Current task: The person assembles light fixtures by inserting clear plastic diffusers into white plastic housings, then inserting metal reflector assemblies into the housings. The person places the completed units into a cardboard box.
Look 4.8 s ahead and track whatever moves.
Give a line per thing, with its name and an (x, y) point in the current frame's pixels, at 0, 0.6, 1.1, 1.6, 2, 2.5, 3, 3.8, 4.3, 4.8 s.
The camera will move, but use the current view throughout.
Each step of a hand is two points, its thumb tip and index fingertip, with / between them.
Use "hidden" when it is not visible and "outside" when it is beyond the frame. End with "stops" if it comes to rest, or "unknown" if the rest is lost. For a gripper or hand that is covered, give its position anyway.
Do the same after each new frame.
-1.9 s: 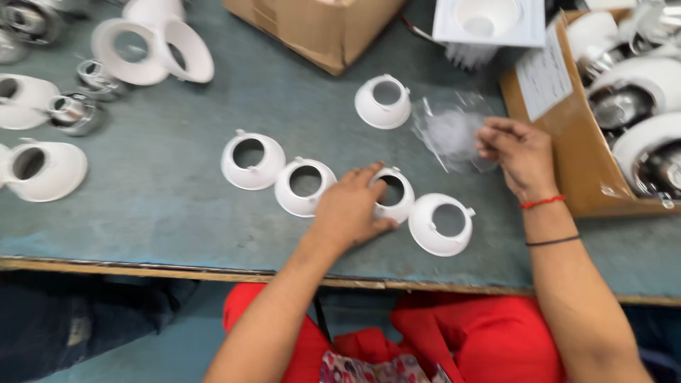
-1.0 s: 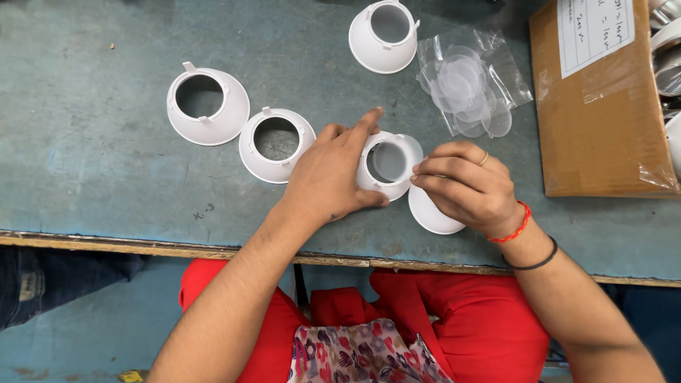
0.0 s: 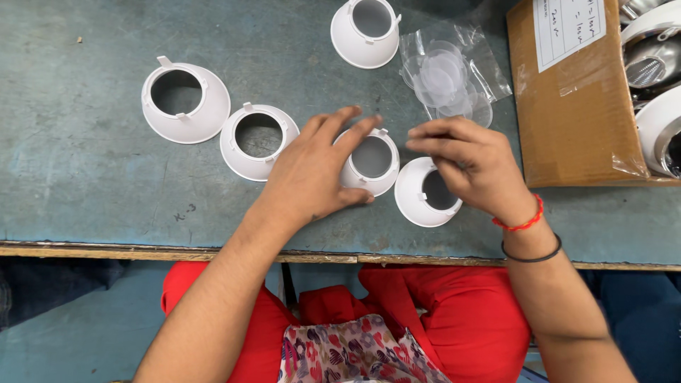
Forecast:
white plastic housing: (259, 141) (259, 141) (259, 141) (259, 141) (259, 141) (259, 141) (293, 174) (312, 192) (311, 192) (311, 198)
white plastic housing: (367, 162) (364, 166) (365, 166) (363, 164) (358, 151) (354, 121) stops
clear plastic diffuser disc: (371, 156) (371, 156) (369, 159) (368, 156) (361, 145) (357, 112) stops
clear plastic diffuser disc: hidden hidden hidden hidden hidden hidden (443, 63) (305, 193) (306, 191) (313, 195)
left hand: (365, 203)/(375, 115) (364, 202)/(365, 132) (367, 200)/(359, 134) (357, 190)/(348, 150) (356, 177)/(338, 150) (352, 143)/(345, 116) (298, 204)/(280, 179) (307, 223)/(310, 145) (311, 225)/(315, 149) (322, 213)/(309, 159)
right hand: (437, 158)/(410, 146) (399, 176)/(396, 150) (380, 177)/(381, 147) (370, 178)/(370, 155) (401, 131)/(396, 119) (398, 100)/(403, 87) (440, 82)/(452, 73) (358, 195)/(354, 194) (371, 200)/(348, 194) (377, 189)/(358, 177)

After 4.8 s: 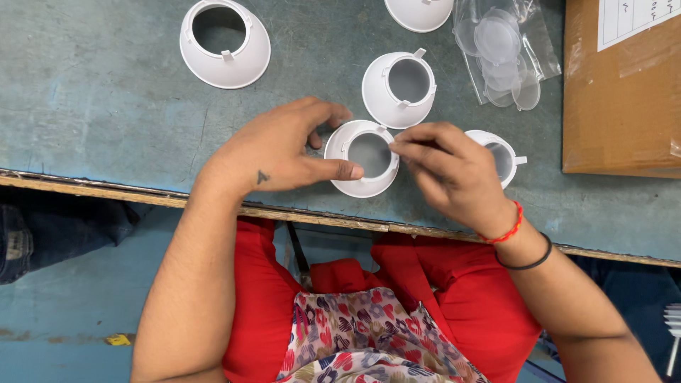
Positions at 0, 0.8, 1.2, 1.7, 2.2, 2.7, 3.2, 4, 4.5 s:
white plastic housing: (225, 44) (225, 44) (225, 44) (258, 121) (340, 142) (333, 144) (336, 142) (344, 162) (354, 166)
white plastic housing: (362, 159) (364, 159) (378, 88) stops
clear plastic diffuser disc: (369, 154) (371, 155) (387, 78) stops
clear plastic diffuser disc: hidden hidden hidden hidden hidden hidden outside (365, 152) (357, 165)
left hand: (355, 179)/(343, 123) (355, 143)/(340, 123) (302, 47)/(282, 29) (270, 163)/(246, 133) (340, 185)/(328, 150) (316, 174)/(326, 110) (333, 177)/(345, 95) (335, 201)/(338, 129) (349, 206)/(339, 134)
right hand: (411, 161)/(396, 146) (391, 186)/(384, 157) (474, 50)/(483, 26) (465, 58)/(484, 38) (463, 45)/(487, 22) (468, 39)/(490, 27) outside (406, 154)/(405, 149) (396, 172)/(402, 170)

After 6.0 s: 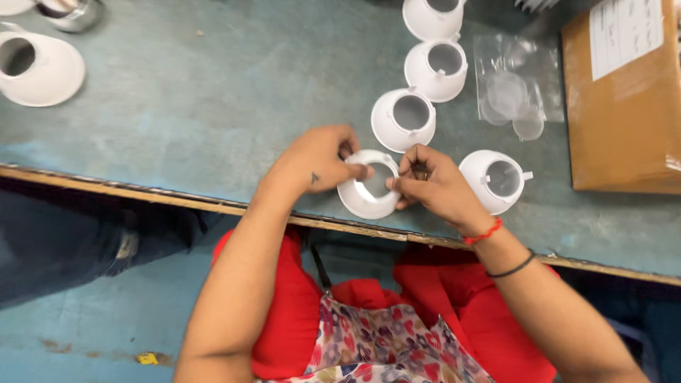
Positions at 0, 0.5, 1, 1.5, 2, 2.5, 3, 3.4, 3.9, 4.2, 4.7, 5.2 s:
white plastic housing: (370, 185) (335, 144) (335, 144) (335, 144) (336, 157) (329, 182) (326, 183) (336, 183) outside hidden hidden hidden
white plastic housing: (492, 181) (492, 181) (492, 181) (492, 181) (492, 181) (492, 181) (492, 181) (492, 181) (492, 181) (442, 190) (369, 173) (372, 184)
clear plastic diffuser disc: (376, 180) (338, 137) (338, 137) (338, 137) hidden hidden hidden hidden hidden hidden hidden hidden
metal reflector assembly: outside outside outside outside (346, 144) (345, 175) (350, 177) (352, 176) outside hidden hidden hidden
metal reflector assembly: (70, 11) (70, 11) (136, 29) (204, 48) (237, 113) (237, 113) (237, 113) (237, 113) (237, 113) (251, 119) (272, 130) (378, 177)
left hand: (365, 172)/(348, 151) (169, 43)/(142, 27) (134, 34)/(108, 0) (243, 81)/(209, 39) (363, 182)/(318, 86) (345, 222)/(331, 119) (347, 227)/(333, 117) (367, 202)/(349, 136) (376, 18)/outside outside (297, 155)/(270, 93) (378, 206)/(356, 117)
right hand: (389, 181)/(398, 174) (258, 72)/(270, 52) outside (263, 24)/outside (364, 171)/(325, 119) (360, 209)/(330, 151) (369, 217)/(334, 161) (405, 116)/(336, 55) (516, 155)/(535, 126) (425, 212)/(448, 177) (395, 179)/(403, 130) (378, 205)/(375, 169)

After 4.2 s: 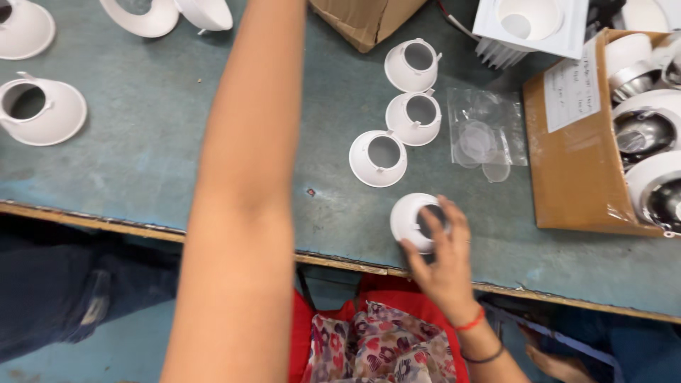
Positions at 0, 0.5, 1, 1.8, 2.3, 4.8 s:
white plastic housing: (419, 222) (351, 210) (354, 219) (347, 218) (348, 221) hidden
metal reflector assembly: (243, 163) (262, 172) (355, 224) (356, 205) (360, 200) hidden
left hand: (353, 41)/outside (285, 187)/(261, 130) (360, 238)/(340, 158) (356, 240)/(358, 163) (360, 245)/(362, 172) outside
right hand: (404, 242)/(425, 210) (375, 214)/(383, 171) (360, 238)/(357, 205) (367, 239)/(379, 204) (367, 242)/(380, 213) unknown

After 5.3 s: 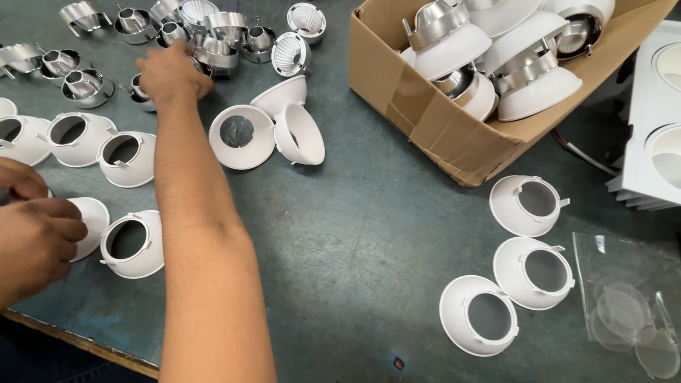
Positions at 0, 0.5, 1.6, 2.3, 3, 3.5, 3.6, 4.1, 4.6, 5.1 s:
white plastic housing: (478, 315) (478, 315) (478, 315) (453, 376) outside outside outside (493, 258) hidden hidden
clear plastic diffuser disc: (490, 316) (490, 316) (490, 316) (457, 377) hidden hidden hidden hidden hidden hidden
metal reflector assembly: hidden hidden outside outside outside outside outside (487, 214) hidden hidden
metal reflector assembly: hidden hidden (408, 305) (408, 305) (408, 305) (408, 305) (408, 305) (408, 305) (408, 305) outside
left hand: (200, 91)/(185, 51) (247, 81)/(218, 28) (427, 353)/(466, 335) outside/(454, 324) outside/(466, 318) outside/(488, 347) outside/(487, 349) (512, 252)/(488, 180) (464, 141)/(443, 135) outside/(481, 345)
right hand: (497, 371)/(499, 372) outside outside outside outside/(494, 360) outside/(591, 316) outside/(587, 314) outside/(673, 374) (530, 356)/(552, 329) outside/(473, 377)

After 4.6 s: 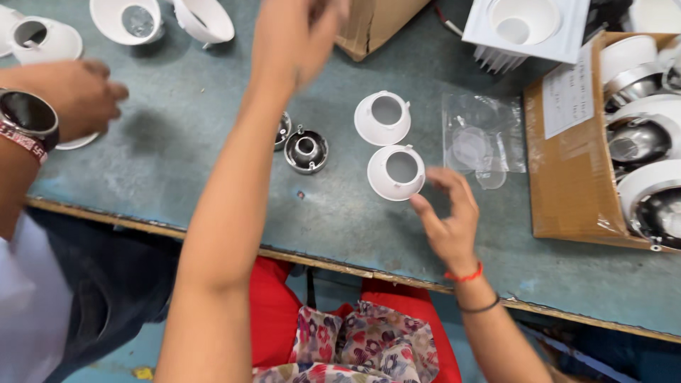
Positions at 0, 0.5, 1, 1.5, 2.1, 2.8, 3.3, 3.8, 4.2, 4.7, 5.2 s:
white plastic housing: (396, 172) (396, 172) (396, 172) (393, 216) (393, 219) (406, 222) (396, 144) outside outside hidden hidden
white plastic housing: (382, 118) (382, 118) (382, 118) (382, 118) (382, 118) (382, 118) (382, 118) (382, 118) (375, 134) (384, 222) (384, 222)
metal reflector assembly: (306, 151) (362, 219) (386, 238) (409, 213) (411, 217) (411, 217) (385, 121) outside outside hidden hidden
metal reflector assembly: (281, 130) (281, 130) (281, 130) (281, 130) (281, 130) (281, 130) (281, 130) (281, 130) (285, 133) (361, 202) (355, 202)
left hand: (343, 9)/(331, 8) (361, 242)/(372, 187) (351, 214)/(354, 154) (388, 248)/(402, 165) (388, 250)/(406, 165) (422, 261)/(410, 167) (423, 141)/(389, 73) outside (312, 145)/(280, 80) (375, 227)/(378, 154) (373, 242)/(369, 156)
right hand: (415, 197)/(431, 175) (361, 248)/(368, 212) (375, 264)/(385, 204) (408, 249)/(407, 184) (409, 250)/(401, 187) (593, 208)/(527, 97) (481, 182)/(463, 169) (425, 189)/(431, 175) (360, 148)/(377, 103) (403, 253)/(423, 191) (374, 262)/(385, 170)

